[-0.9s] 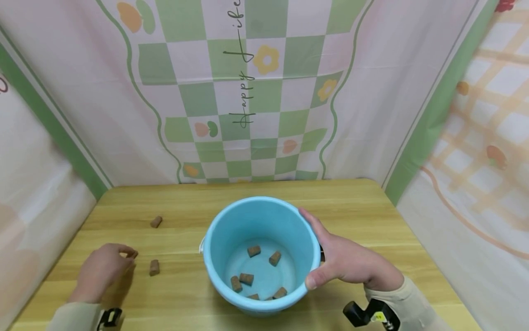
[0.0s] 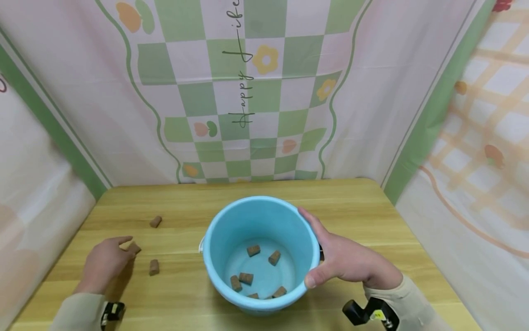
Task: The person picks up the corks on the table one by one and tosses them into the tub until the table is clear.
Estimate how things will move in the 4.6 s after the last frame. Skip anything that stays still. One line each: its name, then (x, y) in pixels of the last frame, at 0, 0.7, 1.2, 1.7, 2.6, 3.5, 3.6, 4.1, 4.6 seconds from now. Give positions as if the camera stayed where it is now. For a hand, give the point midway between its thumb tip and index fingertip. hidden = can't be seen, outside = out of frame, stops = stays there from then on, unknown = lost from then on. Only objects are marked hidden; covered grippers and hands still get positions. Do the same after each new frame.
small brown cork: (134, 248) (136, 249) (137, 249) (137, 248) (140, 237) (158, 222) (162, 221) (175, 219) (197, 217)
left hand: (145, 245) (149, 245) (149, 248) (152, 246) (151, 236) (168, 222) (170, 221) (183, 221) (207, 218)

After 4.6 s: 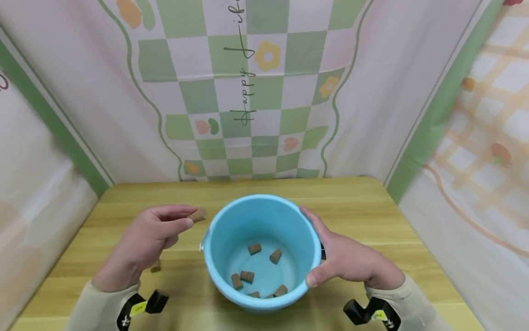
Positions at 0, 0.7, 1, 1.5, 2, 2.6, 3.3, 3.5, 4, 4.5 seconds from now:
small brown cork: (198, 215) (220, 217) (223, 219) (227, 220) (232, 227) (264, 261) stops
left hand: (208, 217) (229, 219) (233, 220) (236, 221) (238, 221) (237, 220) (191, 193) (176, 190) (153, 194) (166, 208)

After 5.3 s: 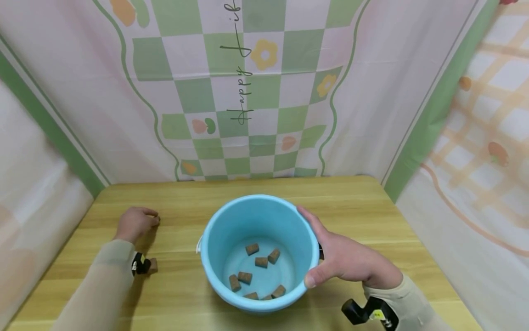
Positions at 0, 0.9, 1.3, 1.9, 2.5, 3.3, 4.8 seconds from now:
small brown cork: (156, 220) (153, 227) (154, 228) (153, 225) (162, 213) (190, 208) (218, 218)
left hand: (168, 219) (168, 226) (169, 227) (166, 224) (174, 211) (201, 208) (229, 219)

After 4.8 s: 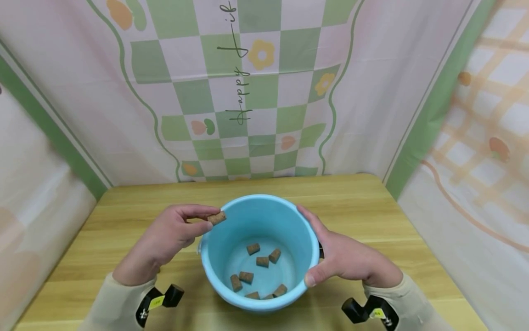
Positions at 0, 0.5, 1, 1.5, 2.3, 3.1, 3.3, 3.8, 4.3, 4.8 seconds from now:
small brown cork: (217, 218) (232, 251) (246, 268) stops
small brown cork: (155, 267) (155, 267) (155, 267) (155, 267) (155, 266) (161, 262) (161, 261) (161, 261) (163, 257) (164, 253)
left hand: (228, 219) (222, 212) (210, 212) (194, 216) (169, 262) (170, 245) (166, 248) (173, 251) (175, 257) (177, 252)

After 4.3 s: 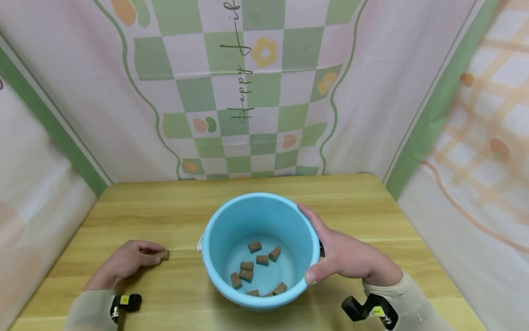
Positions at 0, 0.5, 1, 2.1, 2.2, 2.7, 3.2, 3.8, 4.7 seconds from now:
small brown cork: (163, 255) (164, 250) (163, 243) (172, 223) (173, 223) (203, 228) (227, 232) (247, 235) (264, 272)
left hand: (175, 255) (176, 250) (175, 242) (183, 221) (185, 221) (215, 227) (239, 231) (260, 233) unknown

